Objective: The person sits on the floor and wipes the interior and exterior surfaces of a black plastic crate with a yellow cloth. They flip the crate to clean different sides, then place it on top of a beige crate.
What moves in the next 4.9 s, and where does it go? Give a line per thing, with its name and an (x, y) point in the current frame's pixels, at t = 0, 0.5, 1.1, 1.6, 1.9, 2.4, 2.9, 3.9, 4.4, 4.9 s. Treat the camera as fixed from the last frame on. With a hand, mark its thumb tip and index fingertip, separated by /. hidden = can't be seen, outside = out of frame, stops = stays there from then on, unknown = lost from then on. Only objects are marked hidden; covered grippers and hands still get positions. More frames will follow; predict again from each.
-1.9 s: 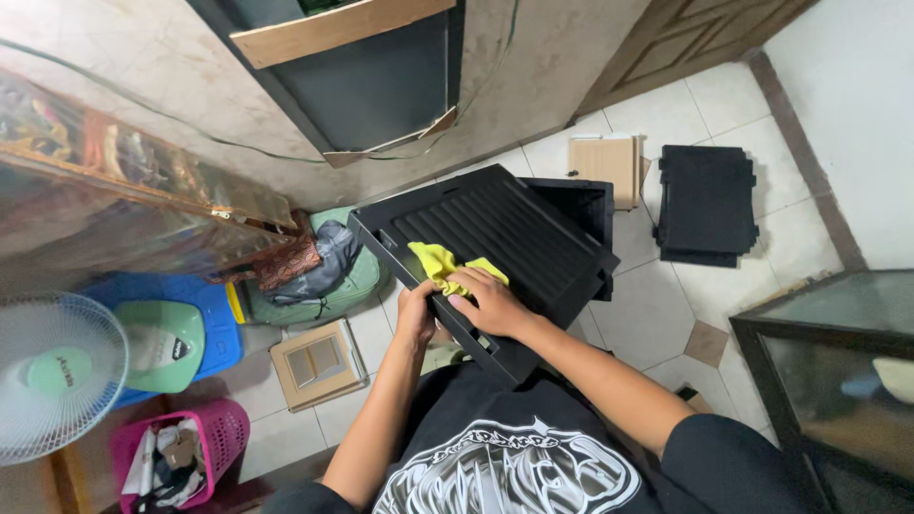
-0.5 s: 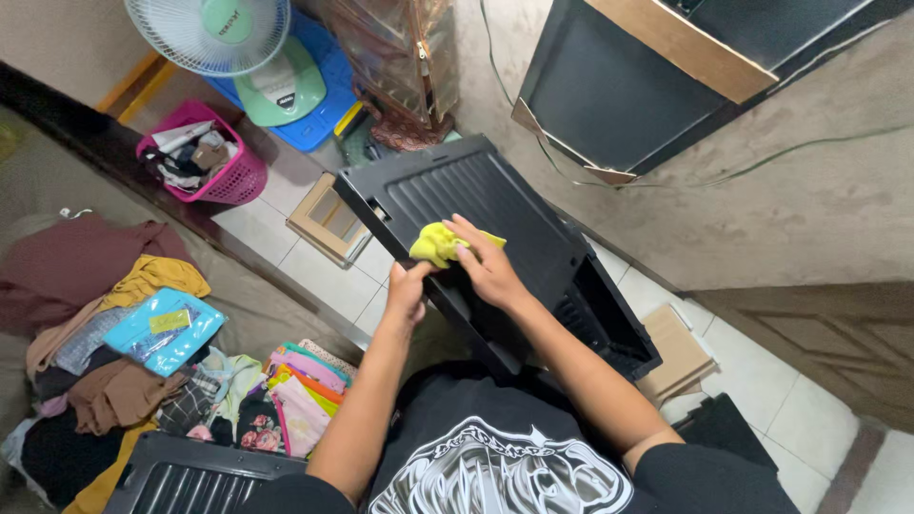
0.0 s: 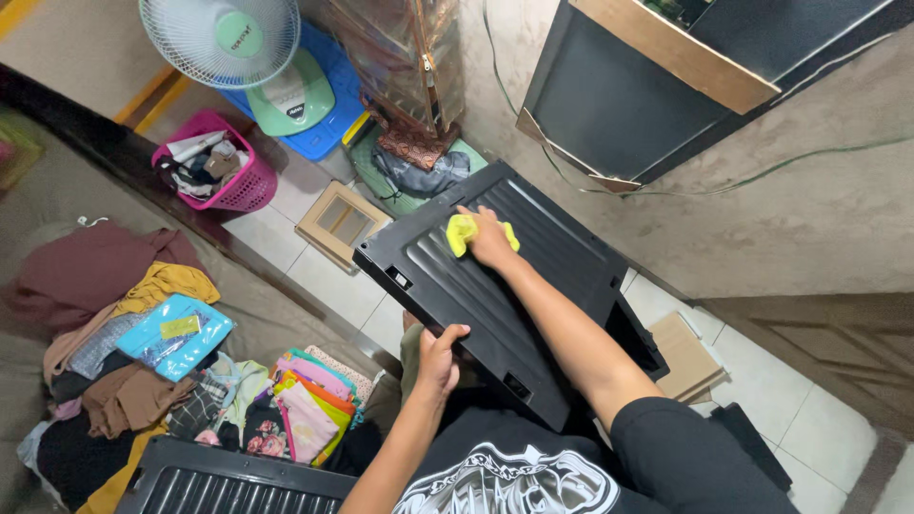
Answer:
black ribbed plastic crate panel: (497, 286) (422, 232) (409, 313) (415, 302) (421, 262) (437, 258) (453, 263) (435, 277) (439, 268) (425, 278)
yellow cloth: (471, 233) (477, 338) (515, 281) (488, 328) (462, 328) (466, 254) (449, 220) (489, 246) (573, 290) (501, 243)
left hand: (464, 328)/(458, 307) (406, 265)/(399, 257) (407, 331)/(422, 304) (406, 314)/(422, 296) (387, 250)/(355, 233) (372, 291)/(362, 254) (373, 321)/(367, 271) (358, 299)/(366, 269) (352, 306)/(365, 264) (296, 341)/(306, 298)
right hand: (468, 229)/(459, 205) (490, 322)/(478, 306) (512, 269)/(504, 287) (473, 356)/(476, 341) (442, 349)/(459, 333) (467, 245)/(476, 213) (442, 233)/(455, 195) (475, 277)/(467, 255) (557, 302)/(566, 279) (469, 248)/(488, 206)

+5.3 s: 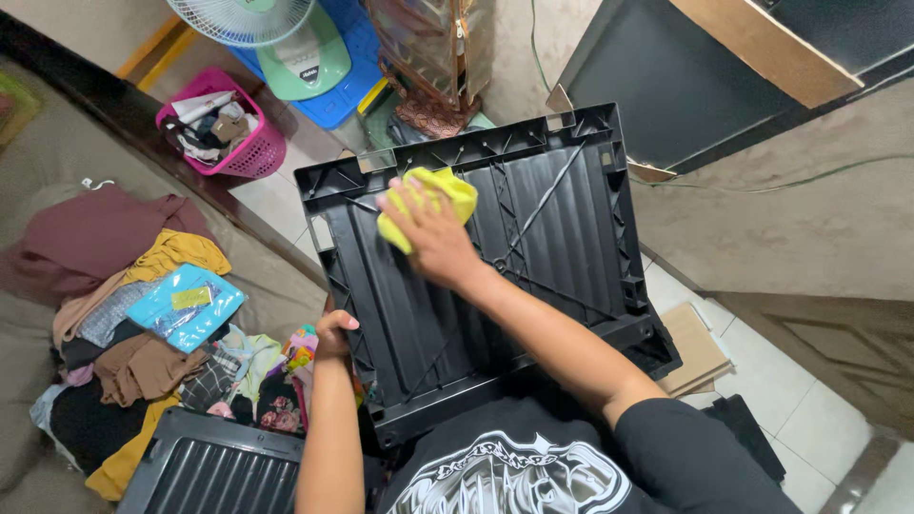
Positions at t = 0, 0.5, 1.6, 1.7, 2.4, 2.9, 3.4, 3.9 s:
black ribbed plastic crate panel: (478, 271) (467, 265) (562, 273) (558, 295) (573, 349) (598, 305) stops
yellow cloth: (426, 204) (455, 282) (577, 374) (575, 412) (590, 498) (634, 423) (608, 410) (609, 408)
left hand: (346, 320)/(348, 270) (370, 257)/(369, 252) (484, 207)/(472, 193) (476, 221)/(461, 207) (493, 253)/(466, 258) (524, 249)/(497, 258) (540, 248)/(520, 249) (543, 249)/(526, 244)
right hand: (414, 242)/(387, 201) (475, 325)/(454, 296) (559, 359)/(580, 346) (562, 400)/(585, 379) (595, 484)/(597, 465) (635, 404)/(620, 421) (613, 395)/(602, 406) (615, 393)/(606, 404)

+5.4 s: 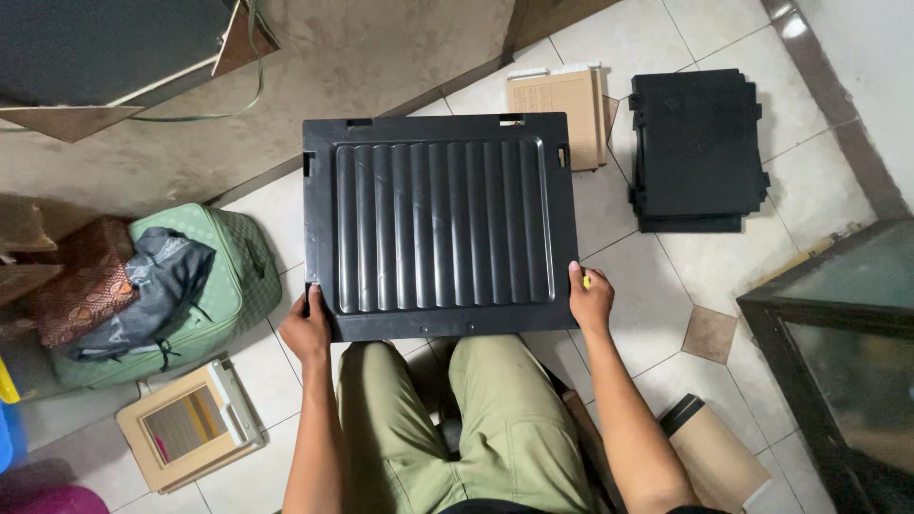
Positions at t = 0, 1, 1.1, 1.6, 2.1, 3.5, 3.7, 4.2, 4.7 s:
black ribbed plastic crate panel: (441, 226) (442, 236) (438, 231) (441, 236) (446, 229) (437, 234) (433, 234) (401, 227) (377, 212)
yellow cloth: (587, 281) (586, 289) (585, 283) (588, 287) (590, 282) hidden hidden hidden (544, 235)
left hand: (313, 290)/(308, 293) (312, 305)/(313, 307) (311, 306)/(314, 308) (311, 308)/(313, 310) (311, 296)/(324, 302) (309, 298)/(320, 309) (307, 300)/(325, 311) (287, 317)/(303, 318) (264, 311)/(287, 316)
right hand: (575, 264)/(578, 275) (573, 271)/(574, 276) (572, 267)/(573, 273) (573, 269)/(575, 277) (575, 266)/(576, 282) (567, 271)/(564, 282) (562, 275)/(547, 284) (534, 245)/(526, 256) (524, 222)/(533, 248)

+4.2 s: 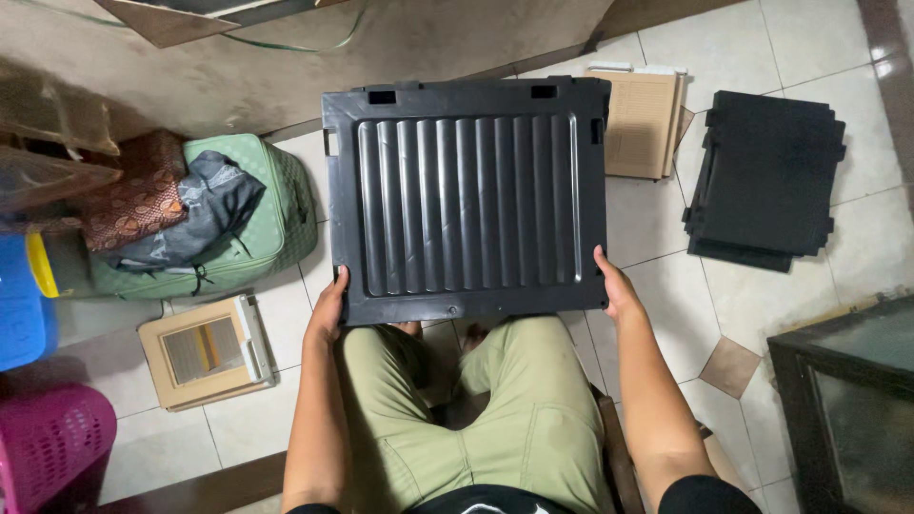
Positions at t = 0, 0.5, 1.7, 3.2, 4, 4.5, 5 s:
black ribbed plastic crate panel: (467, 204) (451, 185) (458, 165) (449, 171) (453, 180) stops
yellow cloth: hidden (613, 241) (614, 262) (599, 226) (605, 228) (601, 205) (598, 206)
left hand: (341, 270)/(351, 274) (319, 259)/(336, 268) (319, 228)/(329, 248) (311, 226)/(319, 242) (313, 220)/(323, 247) (323, 213)/(322, 236) (323, 216)/(324, 225)
right hand: (596, 249)/(581, 258) (596, 225)/(597, 252) (584, 217)/(606, 247) (573, 221)/(597, 243) (571, 214)/(595, 227) (579, 190)/(594, 209) (576, 193)/(583, 197)

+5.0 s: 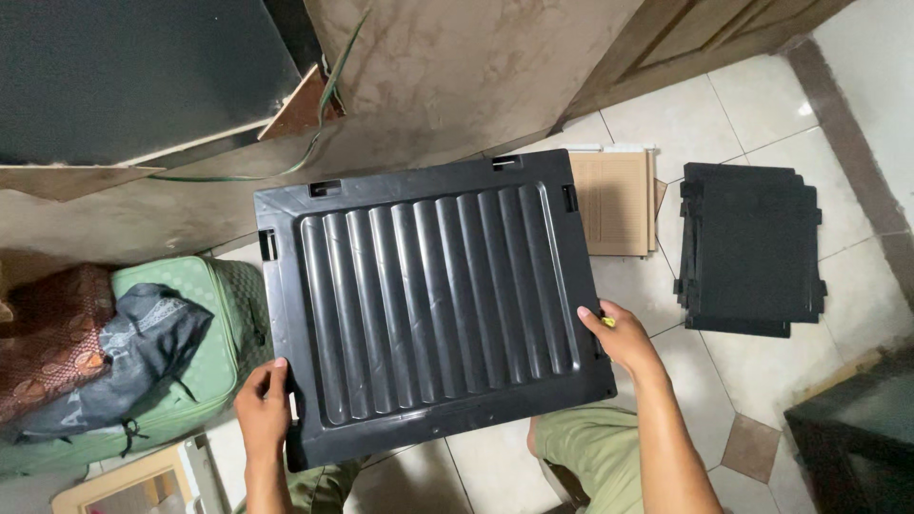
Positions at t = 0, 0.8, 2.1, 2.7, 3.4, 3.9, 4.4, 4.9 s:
black ribbed plastic crate panel: (436, 304) (450, 285) (427, 285) (441, 282) (438, 282) (432, 292) (436, 301) (443, 310)
yellow cloth: (608, 321) (600, 339) (408, 403) (349, 427) (378, 374) (672, 301) (488, 305) (272, 309)
left hand: (281, 360)/(284, 366) (282, 364)/(294, 357) (314, 428)/(305, 374) (282, 370)/(305, 353) (299, 371)/(295, 355) (293, 349)/(292, 363) (301, 368)/(290, 377) (269, 334)/(269, 315)
right hand: (582, 310)/(588, 307) (588, 295)/(604, 295) (349, 457)/(304, 414) (294, 405)/(313, 407) (373, 340)/(401, 354) (640, 288)/(644, 285) (596, 274)/(599, 280) (262, 256)/(297, 274)

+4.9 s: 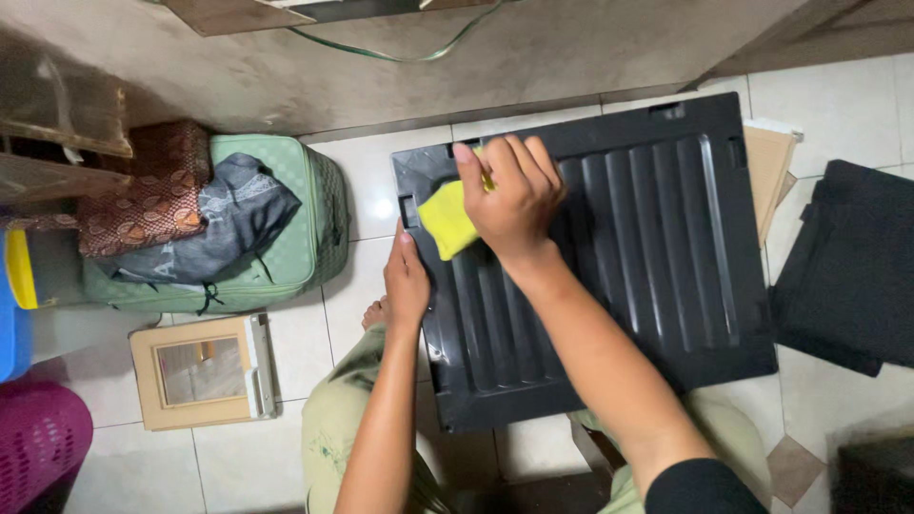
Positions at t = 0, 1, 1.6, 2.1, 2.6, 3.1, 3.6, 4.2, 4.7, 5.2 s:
black ribbed plastic crate panel: (586, 264) (569, 271) (541, 243) (578, 290) (578, 284) (584, 265) (578, 272) (570, 265) (574, 272) (578, 269)
yellow cloth: (454, 211) (679, 113) (756, 224) (591, 346) (627, 347) (587, 345) (559, 273) (692, 250) (487, 246) (577, 246)
left hand: (406, 238)/(404, 220) (441, 236)/(412, 233) (420, 198)/(384, 187) (484, 358)/(447, 317) (490, 397)/(465, 340) (481, 335)/(449, 302) (476, 344)/(441, 307) (471, 339)/(437, 301) (462, 340)/(425, 305) (447, 344)/(403, 306)
right hand: (462, 152)/(490, 181) (712, 54)/(710, 93) (779, 229)/(771, 225) (579, 384)/(577, 346) (620, 380)/(643, 350) (555, 383)/(558, 349) (475, 281)/(499, 241) (626, 239)/(680, 214) (471, 282)/(459, 244) (536, 271)/(541, 236)

